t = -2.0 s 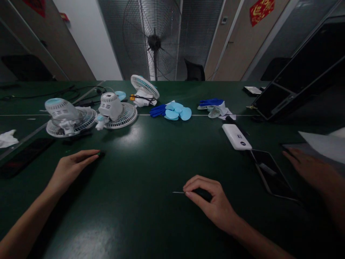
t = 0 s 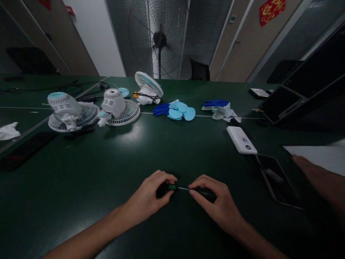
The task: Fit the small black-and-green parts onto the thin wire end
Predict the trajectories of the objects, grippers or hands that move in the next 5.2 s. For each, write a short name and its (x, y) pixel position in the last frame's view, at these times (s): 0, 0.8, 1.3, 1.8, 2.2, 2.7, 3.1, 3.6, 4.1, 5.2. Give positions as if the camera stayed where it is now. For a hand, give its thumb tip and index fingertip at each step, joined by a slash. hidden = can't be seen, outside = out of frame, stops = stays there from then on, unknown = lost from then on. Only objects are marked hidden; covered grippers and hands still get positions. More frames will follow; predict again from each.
small black plastic housing: (165, 188) (165, 189) (169, 190) (138, 169) (93, 148) stops
left hand: (171, 193)/(178, 183) (172, 195)/(178, 179) (172, 196)/(180, 183) (130, 175)/(140, 167) (89, 154)/(92, 145) (81, 163)/(80, 160) (76, 154)/(75, 149) (84, 151)/(83, 144) (91, 149)/(90, 144) (92, 149)/(89, 146)

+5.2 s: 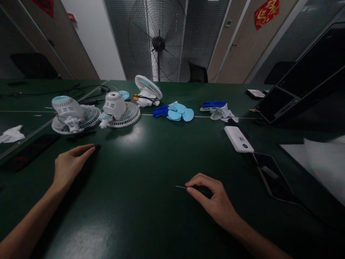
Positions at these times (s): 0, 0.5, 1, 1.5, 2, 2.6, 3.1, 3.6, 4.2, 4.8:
small black-handled screwdriver: (199, 189) (199, 190) (199, 190) (199, 190) (200, 190) (199, 191) (199, 192) (198, 190) (205, 184) (204, 184)
small black plastic housing: (95, 147) (95, 147) (95, 148) (95, 149) (99, 149) (164, 190) (163, 190) (165, 192) (174, 192) (89, 149)
left hand: (95, 149)/(92, 147) (94, 149)/(90, 146) (95, 150)/(92, 147) (95, 149)/(93, 147) (102, 149)/(100, 148) (170, 193)/(175, 188) (171, 194)/(174, 191) (170, 196)/(174, 192) (168, 199)/(176, 196) (86, 154)/(88, 146)
right hand: (188, 188)/(185, 188) (189, 189)/(186, 189) (189, 189)/(186, 189) (188, 189)/(185, 189) (188, 189)/(185, 189) (189, 190)/(186, 192) (189, 191)/(185, 194) (189, 189)/(187, 193) (195, 181)/(193, 184) (195, 181)/(192, 184)

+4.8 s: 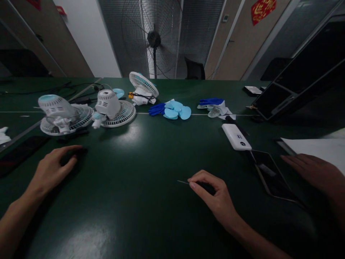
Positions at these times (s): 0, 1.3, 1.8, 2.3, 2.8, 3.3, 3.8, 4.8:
small black-handled screwdriver: (202, 186) (200, 186) (200, 186) (200, 187) (200, 187) (200, 188) (199, 187) (194, 191)
small black plastic housing: (81, 151) (82, 151) (83, 151) (83, 150) (83, 151) (83, 150) (163, 192) (163, 192)
left hand: (77, 157)/(80, 148) (78, 153)/(79, 145) (82, 155)/(83, 148) (81, 154)/(83, 148) (81, 153)/(81, 148) (82, 152)/(82, 147) (164, 194)/(172, 190) (164, 197)/(173, 181)
right hand: (192, 183)/(189, 186) (191, 183)/(188, 187) (190, 183)/(187, 186) (190, 184)/(187, 187) (189, 184)/(186, 186) (189, 184)/(186, 186) (189, 185)/(187, 188) (184, 190)/(182, 193)

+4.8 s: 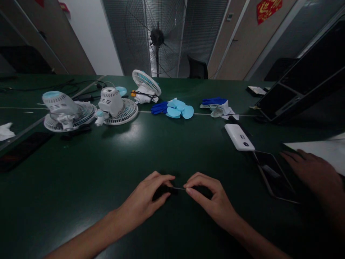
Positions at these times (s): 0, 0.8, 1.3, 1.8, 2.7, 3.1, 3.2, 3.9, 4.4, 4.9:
small black plastic housing: (166, 190) (96, 147) (81, 148) (81, 148) (82, 147) (81, 147) (81, 148) (88, 147) (135, 172) (164, 193)
tiny green circuit board: hidden hidden hidden hidden hidden hidden hidden hidden (144, 173) (168, 191)
left hand: (167, 195)/(176, 179) (95, 153)/(98, 145) (69, 161)/(70, 156) (75, 151)/(71, 147) (84, 148)/(79, 146) (82, 147)/(77, 146) (82, 147)/(77, 146) (88, 149)/(85, 146) (142, 174)/(143, 171) (169, 200)/(175, 191)

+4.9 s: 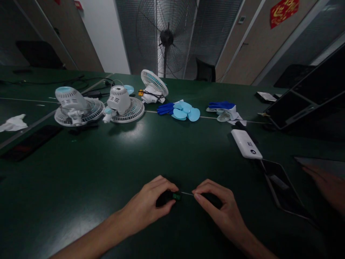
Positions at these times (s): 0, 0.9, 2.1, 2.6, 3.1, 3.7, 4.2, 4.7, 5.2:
small black plastic housing: (168, 196) (166, 195) (89, 150) stops
tiny green circuit board: (176, 196) (167, 197) hidden (79, 160) hidden hidden hidden hidden (83, 157)
left hand: (172, 203)/(179, 194) (173, 201)/(178, 196) (82, 161)/(80, 149) unknown

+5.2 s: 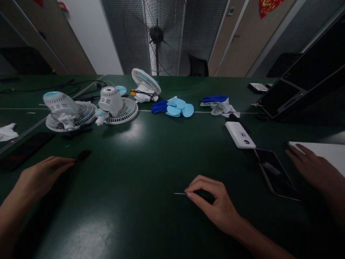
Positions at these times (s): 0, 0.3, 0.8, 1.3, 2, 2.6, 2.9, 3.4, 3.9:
small black plastic housing: (84, 155) (84, 155) (84, 155) (84, 153) (85, 154) (90, 154) (139, 179) (165, 191) (164, 190)
tiny green circuit board: (75, 160) hidden hidden hidden hidden hidden (149, 178) (173, 188) (173, 188)

